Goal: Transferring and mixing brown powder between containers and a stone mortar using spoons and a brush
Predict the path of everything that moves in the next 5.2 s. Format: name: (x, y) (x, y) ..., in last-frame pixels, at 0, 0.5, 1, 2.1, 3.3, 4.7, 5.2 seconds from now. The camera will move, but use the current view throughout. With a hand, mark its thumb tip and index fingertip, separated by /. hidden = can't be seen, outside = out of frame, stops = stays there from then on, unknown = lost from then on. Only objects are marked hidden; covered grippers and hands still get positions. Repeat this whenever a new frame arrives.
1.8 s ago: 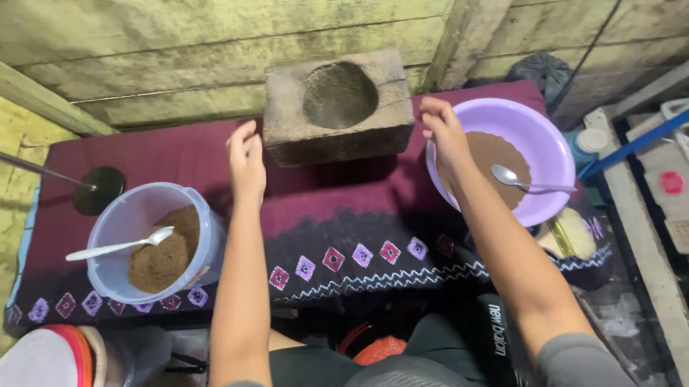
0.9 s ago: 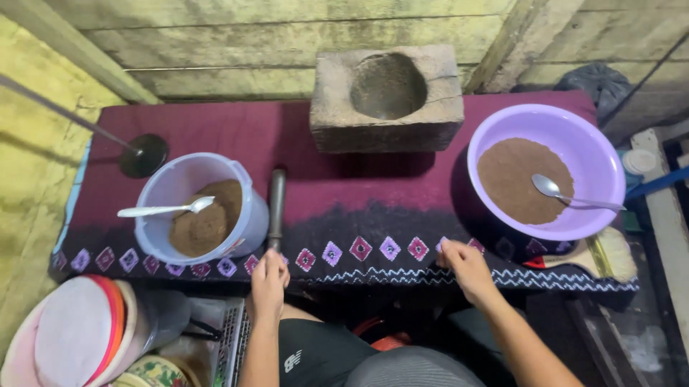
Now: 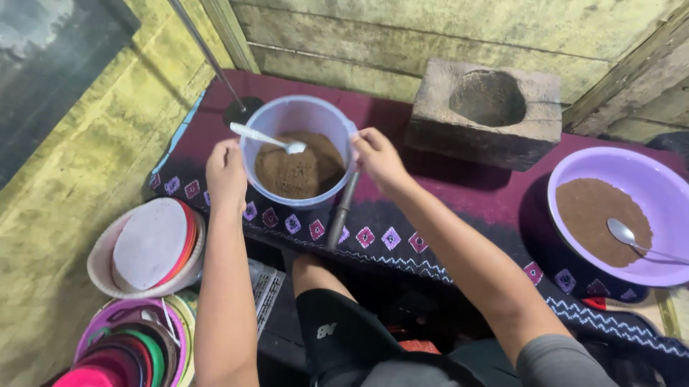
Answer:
light blue plastic bucket of brown powder: (298, 152) (444, 210) (477, 216) (492, 215) (482, 211) stops
white-handled spoon: (269, 140) (419, 188) (455, 194) (458, 192) hidden hidden hidden
all-metal spoon: (646, 249) (646, 249) (647, 247) (663, 240) (486, 241) (450, 224) (482, 236)
left hand: (234, 147)/(243, 146) (386, 193)/(390, 194) (436, 185)/(435, 172) (468, 189)/(466, 185) (448, 192)/(441, 196) (440, 181)/(431, 187) (443, 182)/(432, 188)
right hand: (354, 138)/(350, 140) (507, 218)/(502, 209) (661, 256)/(675, 252) (681, 260)/(674, 254) (492, 222)/(504, 229) (459, 224)/(446, 225) (494, 227)/(500, 227)

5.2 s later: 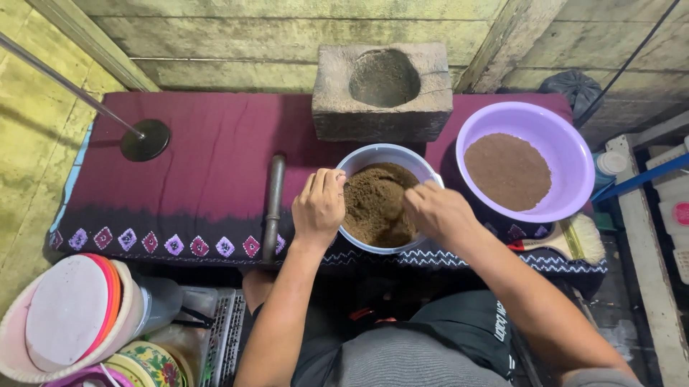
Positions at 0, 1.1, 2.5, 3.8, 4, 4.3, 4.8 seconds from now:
all-metal spoon: (405, 214) (374, 188) (386, 187) (401, 172) (415, 208) (409, 216) (368, 198)
left hand: (345, 177)/(338, 184) (360, 183)/(354, 187) (349, 177)/(346, 182) (347, 176)/(341, 183) stops
right hand: (410, 204)/(416, 204) (390, 192)/(381, 186) (394, 190)/(397, 189) (408, 186)/(405, 175) (423, 209)/(426, 210) (413, 214)/(421, 220) (373, 200)/(375, 198)

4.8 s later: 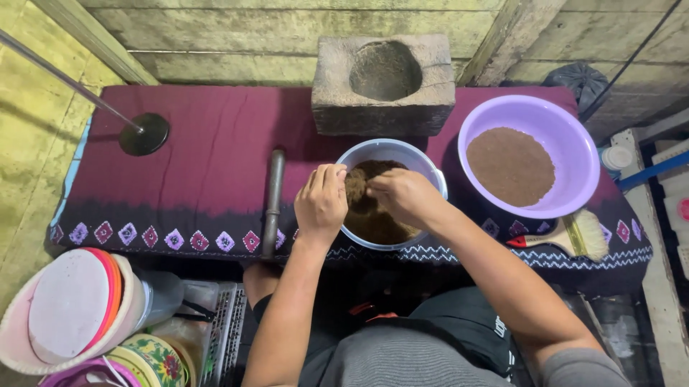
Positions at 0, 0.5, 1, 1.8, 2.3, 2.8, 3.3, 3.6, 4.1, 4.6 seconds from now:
all-metal spoon: (368, 193) (387, 220) (397, 202) (373, 201) (403, 202) (377, 198) (419, 226) (404, 188) (396, 179) (403, 210)
left hand: (344, 172)/(340, 174) (344, 171)/(344, 177) (346, 173)/(344, 175) (343, 173)/(344, 176) (345, 172)/(343, 174) (345, 172)/(344, 176) (364, 190)/(357, 195) (351, 184)/(344, 189) (352, 194)/(346, 201) (352, 194)/(349, 199)
right hand: (373, 196)/(375, 194) (393, 219)/(392, 227) (405, 200)/(402, 207) (381, 196)/(374, 201) (409, 200)/(416, 197) (384, 208)/(385, 204) (423, 221)/(422, 221) (413, 189)/(407, 188) (403, 180)/(402, 181) (408, 216)/(411, 216)

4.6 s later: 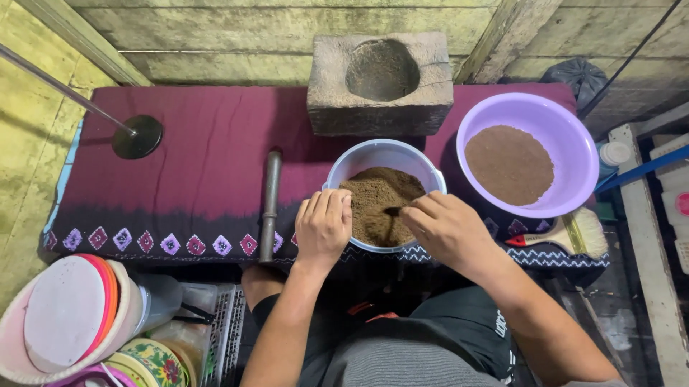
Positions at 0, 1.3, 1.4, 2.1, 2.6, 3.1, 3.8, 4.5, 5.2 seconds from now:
all-metal spoon: (401, 213) (368, 196) (367, 194) (401, 189) (404, 184) (375, 162) (391, 200) (388, 227) (395, 224)
left hand: (349, 197)/(346, 202) (355, 158)/(353, 160) (355, 159)/(353, 161) (353, 157)/(351, 163) (353, 157)/(351, 163) (351, 157)/(350, 162) stops
right hand: (406, 219)/(410, 218) (376, 196)/(362, 199) (366, 198)/(355, 201) (400, 187)/(397, 194) (393, 191)/(403, 190) (397, 177)/(382, 173) (390, 209)/(399, 207) (397, 234)/(401, 235) (400, 218)/(404, 223)

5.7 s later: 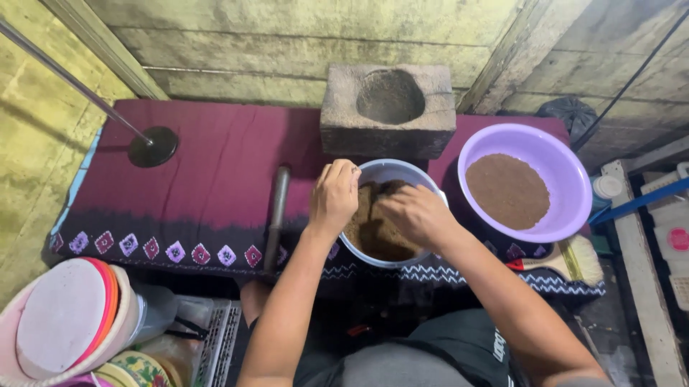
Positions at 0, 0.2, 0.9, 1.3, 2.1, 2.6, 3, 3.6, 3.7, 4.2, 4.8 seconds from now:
white-handled spoon: (356, 172) (357, 172) (356, 171) (358, 171) (389, 188) (390, 222) (391, 181) (362, 186) (363, 191) hidden hidden
all-metal spoon: (378, 202) (389, 192) (398, 221) (422, 192) (426, 196) (427, 199) (426, 197) (413, 193) (407, 204) (399, 195) (378, 176)
left hand: (358, 172)/(355, 179) (360, 172)/(355, 179) (357, 172)/(355, 178) (361, 174)/(359, 178) (382, 187)/(387, 189) (393, 223)/(388, 225) (390, 178)/(389, 177) (366, 187)/(359, 193) (363, 196)/(357, 202) (353, 194)/(350, 197) (353, 195)/(349, 199)
right hand: (384, 212)/(382, 208) (398, 203)/(392, 196) (405, 229)/(405, 232) (428, 194)/(427, 195) (429, 196)/(428, 197) (429, 199)/(428, 199) (429, 198)/(429, 199) (415, 195)/(420, 198) (405, 218)/(413, 220) (403, 204)/(405, 202) (389, 193)/(381, 182)

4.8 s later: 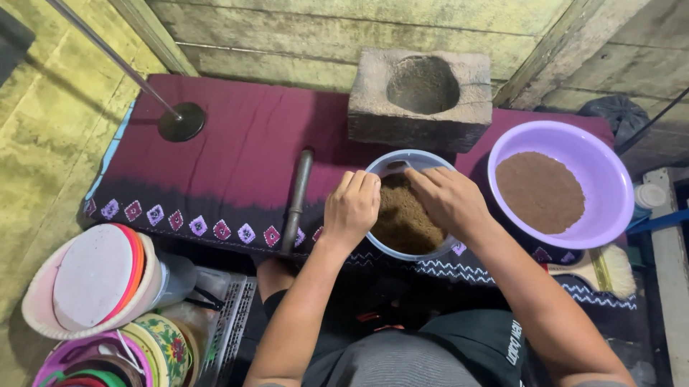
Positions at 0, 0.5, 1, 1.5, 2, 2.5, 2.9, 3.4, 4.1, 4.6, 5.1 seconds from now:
white-handled spoon: hidden hidden hidden hidden hidden hidden hidden hidden (398, 198) (411, 177) (431, 181)
all-metal spoon: (405, 168) (432, 216) (430, 233) (439, 207) (396, 207) (442, 203) (424, 178) (436, 221) (458, 219) stops
left hand: (377, 185)/(373, 189) (376, 184)/(373, 187) (377, 186)/(373, 188) (375, 184)/(374, 187) (375, 184)/(374, 186) (376, 183)/(374, 186) (377, 183)/(375, 186) (377, 183)/(375, 186) (400, 190)/(397, 192) (410, 174)/(409, 177) (422, 176)/(433, 176)
right hand: (414, 186)/(407, 174) (433, 217)/(428, 223) (432, 228)/(424, 235) (440, 212)/(432, 212) (399, 205)/(393, 209) (445, 203)/(454, 204) (431, 188)/(429, 185) (441, 228)/(439, 226) (467, 222)/(461, 214) stops

